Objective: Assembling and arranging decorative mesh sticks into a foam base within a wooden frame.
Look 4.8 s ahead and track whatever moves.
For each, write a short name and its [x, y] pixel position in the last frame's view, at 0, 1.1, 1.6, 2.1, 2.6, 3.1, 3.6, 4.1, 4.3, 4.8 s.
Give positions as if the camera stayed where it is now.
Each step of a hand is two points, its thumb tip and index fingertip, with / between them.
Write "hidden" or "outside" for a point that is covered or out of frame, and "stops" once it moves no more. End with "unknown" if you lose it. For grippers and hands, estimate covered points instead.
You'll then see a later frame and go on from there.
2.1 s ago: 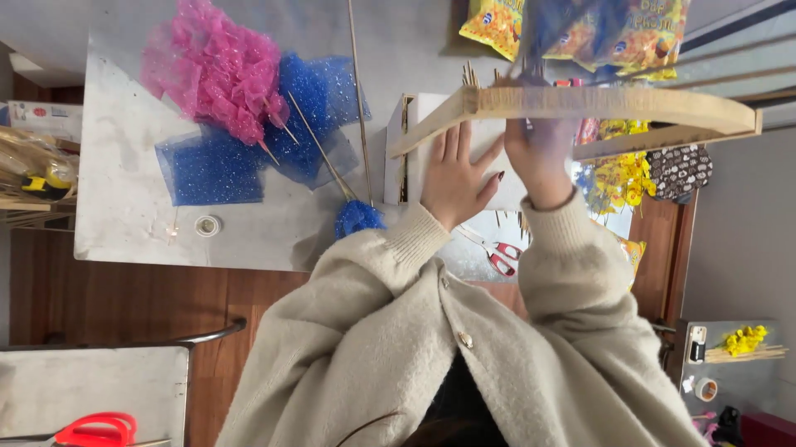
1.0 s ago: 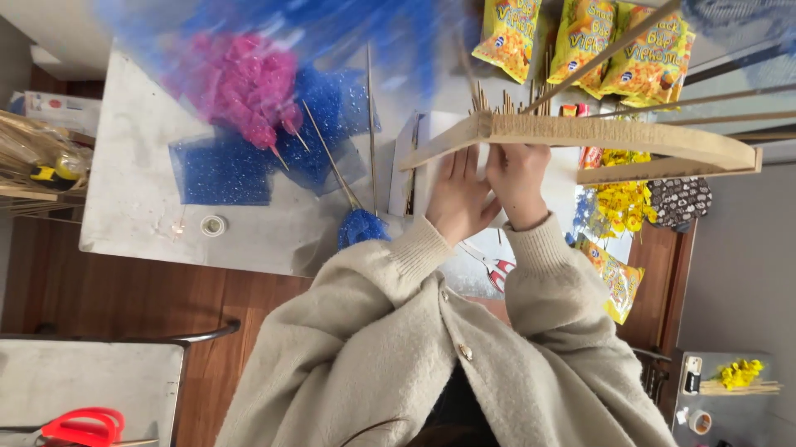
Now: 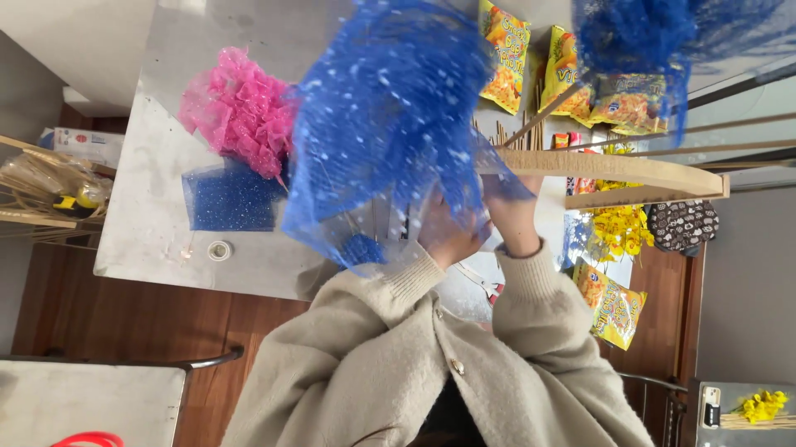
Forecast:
blue glitter mesh flower on a stick: [392, 118] [409, 102] [451, 62] [445, 63] [441, 75] [444, 69] stops
blue glitter mesh flower on a stick: [653, 31] [653, 31] [653, 31] [653, 31] [653, 31] [653, 31] [653, 31] [653, 31] [653, 31] outside
left hand: [494, 219]/[490, 189] [468, 232]/[462, 228] [527, 93]/[497, 38] [468, 132]/[450, 4] [418, 118]/outside [324, 109]/outside [376, 217]/[382, 201] unknown
right hand: [483, 157]/[475, 151] [488, 170]/[483, 176] [489, 176]/[484, 174] [513, 210]/[507, 196] [533, 190]/[550, 111] [524, 268]/[529, 259] [635, 274]/[657, 262] outside outside [612, 105]/[601, 98]

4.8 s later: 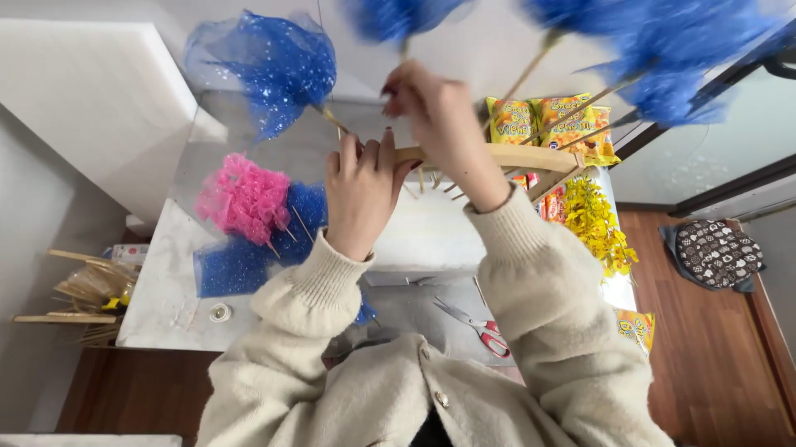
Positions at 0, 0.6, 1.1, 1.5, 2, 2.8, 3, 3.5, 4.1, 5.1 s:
blue glitter mesh flower on a stick: [398, 15] [363, 52] [429, 80] [427, 58] [388, 47] [378, 23] [386, 22] outside [368, 13] hidden
small blue mesh flower on a stick: [363, 313] [363, 313] [363, 313] [363, 313] [363, 313] [363, 313] [363, 313] [363, 313] [363, 313] [346, 304]
left hand: [416, 160]/[388, 138] [427, 230]/[422, 202] [429, 229]/[428, 197] [429, 228]/[428, 196] [431, 230]/[429, 196] [405, 175]/[392, 162] [415, 58]/[383, 13] [342, 61]/[365, 42] [334, 83]/[286, 66] [352, 316]/[335, 289]
right hand: [396, 99]/[388, 96] [381, 108]/[380, 118] [434, 74]/[423, 83] [427, 72]/[419, 85] [403, 97]/[402, 108] [563, 84]/[562, 62] [498, 62]/[489, 30] [526, 100]/[505, 68] [523, 256]/[521, 247] [469, 291]/[468, 273]

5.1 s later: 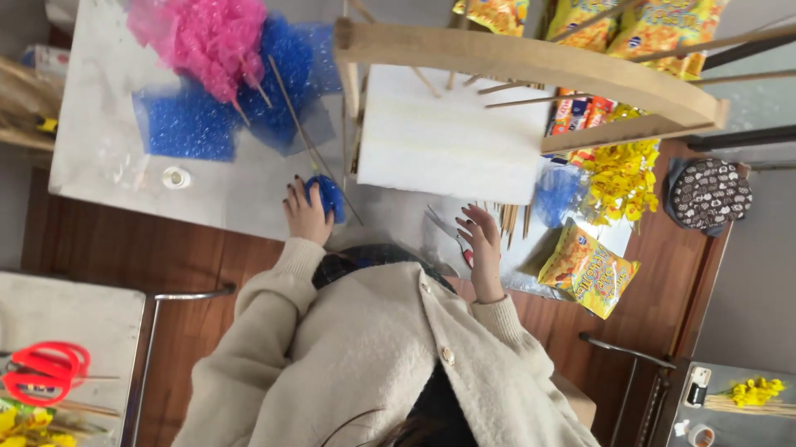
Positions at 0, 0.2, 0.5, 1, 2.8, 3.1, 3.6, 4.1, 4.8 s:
small blue mesh flower on a stick: [326, 199] [337, 209] [299, 214] [223, 271] outside outside outside outside [784, 114]
left hand: [331, 213]/[315, 180] [328, 210]/[315, 194] [292, 216]/[287, 178] [178, 247]/[226, 228] [523, 181]/[530, 176] [513, 175]/[523, 163] stops
right hand: [472, 228]/[476, 206] [430, 230]/[420, 218] [374, 230]/[363, 212] [224, 224]/[205, 229] outside outside [740, 81]/[748, 78] [737, 101]/[723, 99] [769, 140]/[772, 114]

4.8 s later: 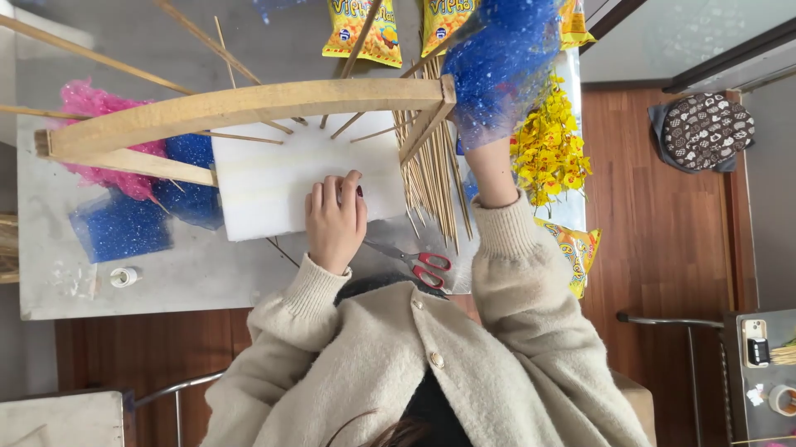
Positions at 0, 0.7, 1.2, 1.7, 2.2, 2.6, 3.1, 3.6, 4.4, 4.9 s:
small blue mesh flower on a stick: [504, 68] [522, 76] [524, 77] [544, 77] [544, 77] [544, 77] [544, 77] [517, 81] [494, 79] [496, 75]
left hand: [355, 192]/[358, 174] [386, 180]/[393, 159] [492, 113]/[491, 82] [498, 101]/[478, 64] [531, 141]/[552, 106] [504, 113]/[548, 83] [499, 166]/[512, 150] [378, 154]/[390, 125] [388, 138]/[406, 127] [380, 138]/[400, 132]
right hand: [527, 92]/[536, 64] [541, 70]/[538, 53] [530, 62]/[544, 12] [544, 121]/[579, 77] unknown

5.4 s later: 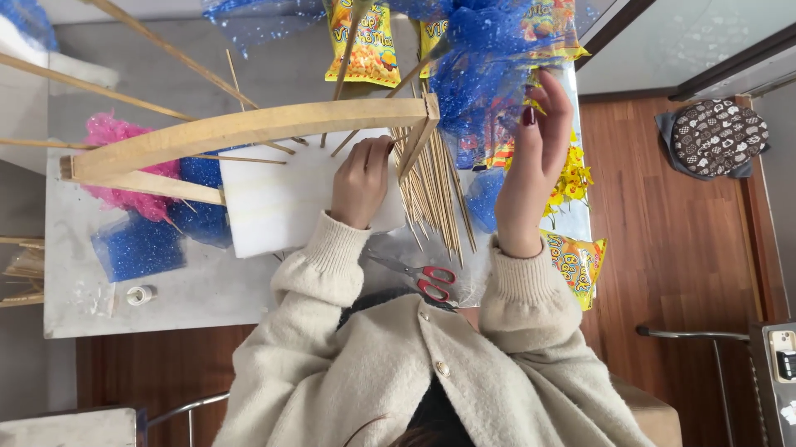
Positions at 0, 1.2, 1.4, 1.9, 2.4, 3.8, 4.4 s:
left hand: [387, 146]/[388, 142] [349, 130]/[361, 111] [346, 128]/[356, 109] [329, 127]/[304, 109] [327, 135]/[329, 130] [330, 134]/[330, 127] [323, 145]/[322, 135]
right hand: [525, 126]/[535, 82] [530, 134]/[550, 92] [534, 138]/[555, 92] [375, 109]/[370, 81] [322, 62]/[320, 73] [313, 71]/[292, 86] [324, 99]/[320, 97]

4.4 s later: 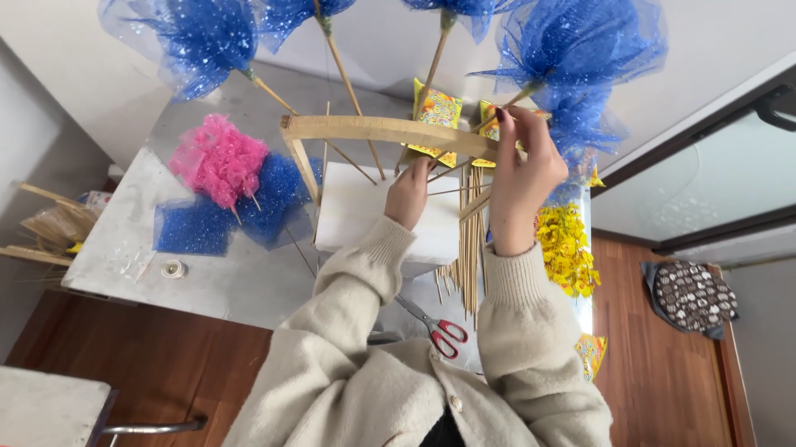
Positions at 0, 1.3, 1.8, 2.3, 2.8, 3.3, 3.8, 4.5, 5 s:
bunch of blue glitter mesh sheets: hidden [268, 187] [251, 209] [263, 262] [238, 267] [252, 263] [217, 247] [222, 252] [220, 255]
single blue glitter mesh sheet: hidden hidden hidden hidden hidden [320, 277] [352, 294] stops
thin bamboo skewer: hidden [209, 239] [209, 239] [209, 239] [209, 239] [209, 239] [209, 239] [247, 280] [246, 296]
left hand: [427, 174]/[428, 167] [274, 239]/[269, 221] [241, 220]/[242, 213] [267, 324]/[273, 300] [253, 296]/[260, 293] [225, 270]/[229, 256] [181, 243]/[172, 226] [232, 281]/[238, 259] [252, 282]/[260, 261]
right hand: [511, 120]/[508, 119] [321, 312]/[324, 315] [295, 312]/[298, 319] [291, 303]/[284, 272] [283, 290]/[263, 265] [312, 278]/[299, 272] [376, 274]/[375, 274] [319, 336]/[318, 325] [277, 330]/[286, 311]

